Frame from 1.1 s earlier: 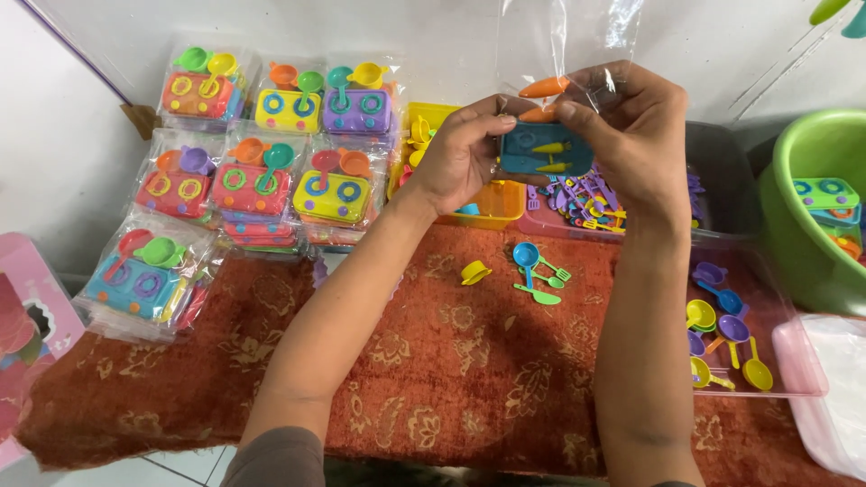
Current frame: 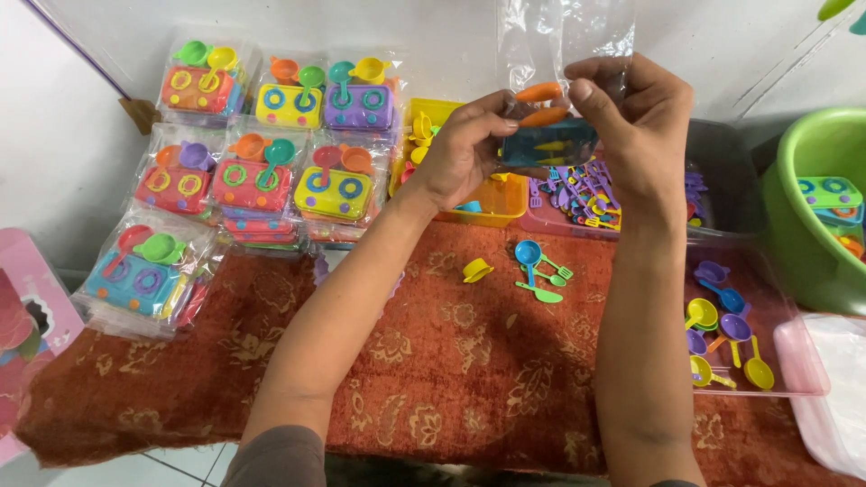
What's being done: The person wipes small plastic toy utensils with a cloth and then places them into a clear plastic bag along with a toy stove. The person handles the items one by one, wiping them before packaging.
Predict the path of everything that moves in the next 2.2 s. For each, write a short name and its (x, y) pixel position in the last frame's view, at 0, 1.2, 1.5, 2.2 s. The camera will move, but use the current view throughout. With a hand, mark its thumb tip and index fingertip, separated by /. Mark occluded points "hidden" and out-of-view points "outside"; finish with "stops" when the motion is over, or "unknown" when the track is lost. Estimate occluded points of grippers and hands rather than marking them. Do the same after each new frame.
clear plastic bag: (562, 61) (553, 75) (553, 76) (546, 90)
orange toy carrot: (540, 92) (545, 111) (549, 130) (534, 131)
orange toy carrot: (544, 116) (544, 132) (543, 144) (509, 131)
left hand: (515, 124)/(544, 102) (516, 134)/(548, 112) (517, 132)/(553, 114) (539, 132)/(544, 108)

